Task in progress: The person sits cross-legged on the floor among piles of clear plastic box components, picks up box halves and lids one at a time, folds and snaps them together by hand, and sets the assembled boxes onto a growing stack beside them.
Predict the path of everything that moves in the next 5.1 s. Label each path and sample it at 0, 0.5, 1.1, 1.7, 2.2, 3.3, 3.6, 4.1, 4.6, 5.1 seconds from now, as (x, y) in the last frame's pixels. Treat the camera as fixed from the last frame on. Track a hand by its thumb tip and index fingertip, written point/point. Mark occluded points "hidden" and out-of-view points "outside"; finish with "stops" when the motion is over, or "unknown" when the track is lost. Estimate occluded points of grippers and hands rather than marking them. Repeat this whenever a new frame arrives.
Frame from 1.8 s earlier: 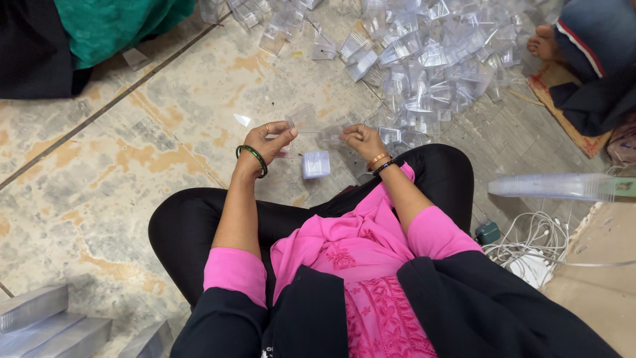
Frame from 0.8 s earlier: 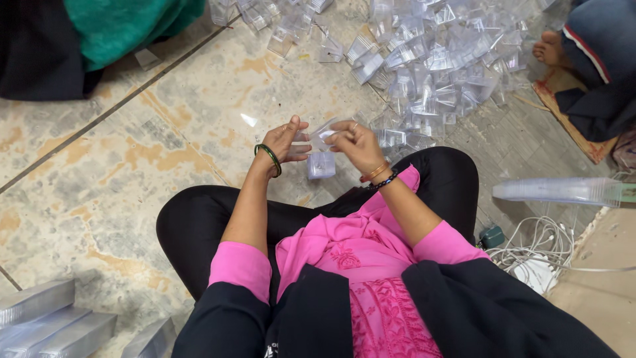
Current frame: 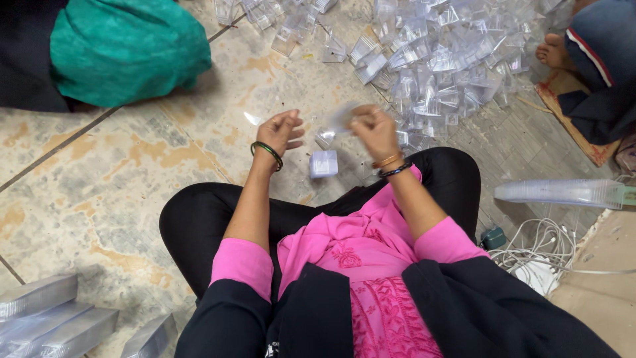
long stack of nested clear plastic boxes: (323, 164) (323, 164) (323, 164) (323, 164) (323, 164) (306, 159) (313, 167) (344, 144) (344, 152) (354, 160)
small bunch of clear plastic box halves: (340, 120) (326, 138) (322, 160) (352, 214) (574, 183) (440, 173) (320, 145) hidden hidden hidden
left hand: (293, 114)/(297, 113) (293, 122)/(285, 115) (337, 165)/(330, 155) (317, 150)/(325, 149) (335, 147)/(330, 136) (288, 188)/(279, 154) (304, 184)/(295, 135) (311, 134)/(310, 139) (304, 155)/(305, 139) (313, 174)/(305, 146)
right hand: (351, 123)/(352, 114) (334, 138)/(327, 120) (336, 152)/(333, 144) (334, 193)/(322, 188) (540, 172)/(532, 169) (462, 147)/(450, 154) (323, 156)/(321, 144) (361, 127)/(352, 123) (366, 154)/(359, 144) (367, 161)/(363, 145)

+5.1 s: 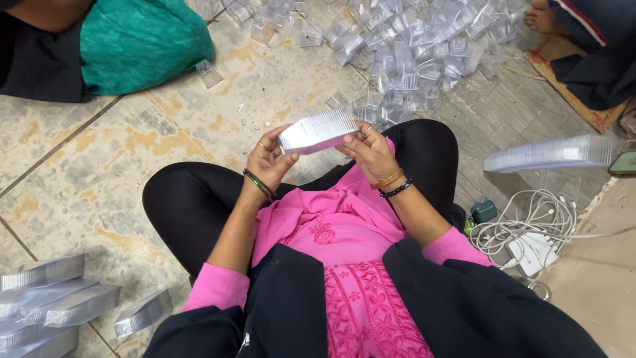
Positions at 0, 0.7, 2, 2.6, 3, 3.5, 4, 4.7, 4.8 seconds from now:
long stack of nested clear plastic boxes: (318, 131) (314, 137) hidden hidden hidden hidden (138, 295) stops
short stack of clear plastic box halves: hidden hidden hidden hidden (324, 33) (320, 128) (300, 131) (312, 123) (315, 120)
left hand: (296, 155)/(288, 129) (301, 164)/(288, 136) (171, 255)/(156, 262) (229, 161)/(211, 149) (279, 146)/(272, 145) (286, 124)/(305, 132) (303, 140)/(300, 122) (304, 133)/(300, 123) (303, 131)/(307, 138)
right hand: (348, 140)/(345, 125) (342, 146)/(344, 127) (430, 67)/(457, 70) (376, 112)/(377, 88) (310, 47)/(319, 33) (330, 121)/(320, 114) (323, 130)/(321, 121) (328, 136)/(326, 128) (329, 136)/(328, 127)

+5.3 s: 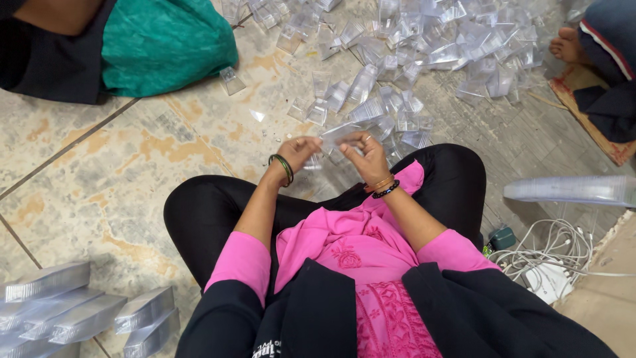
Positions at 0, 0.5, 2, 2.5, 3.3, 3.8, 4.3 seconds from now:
short stack of clear plastic box halves: (340, 136) (331, 170) stops
few nested clear plastic box halves: (312, 159) (303, 151) (314, 150) (340, 157) hidden hidden hidden
clear plastic box lid: hidden hidden hidden hidden (333, 126) (300, 139) (299, 145)
left hand: (317, 138)/(321, 141) (302, 125)/(304, 123) (304, 121)/(324, 127) (295, 119)/(300, 127) (319, 136)/(307, 129) (313, 131)/(301, 123) (315, 135)/(306, 124)
right hand: (342, 150)/(343, 141) (329, 177)/(327, 170) (349, 125)/(333, 116) (336, 173)/(334, 168) (328, 133)/(334, 125) (330, 106)/(330, 96) (320, 117)/(323, 116)

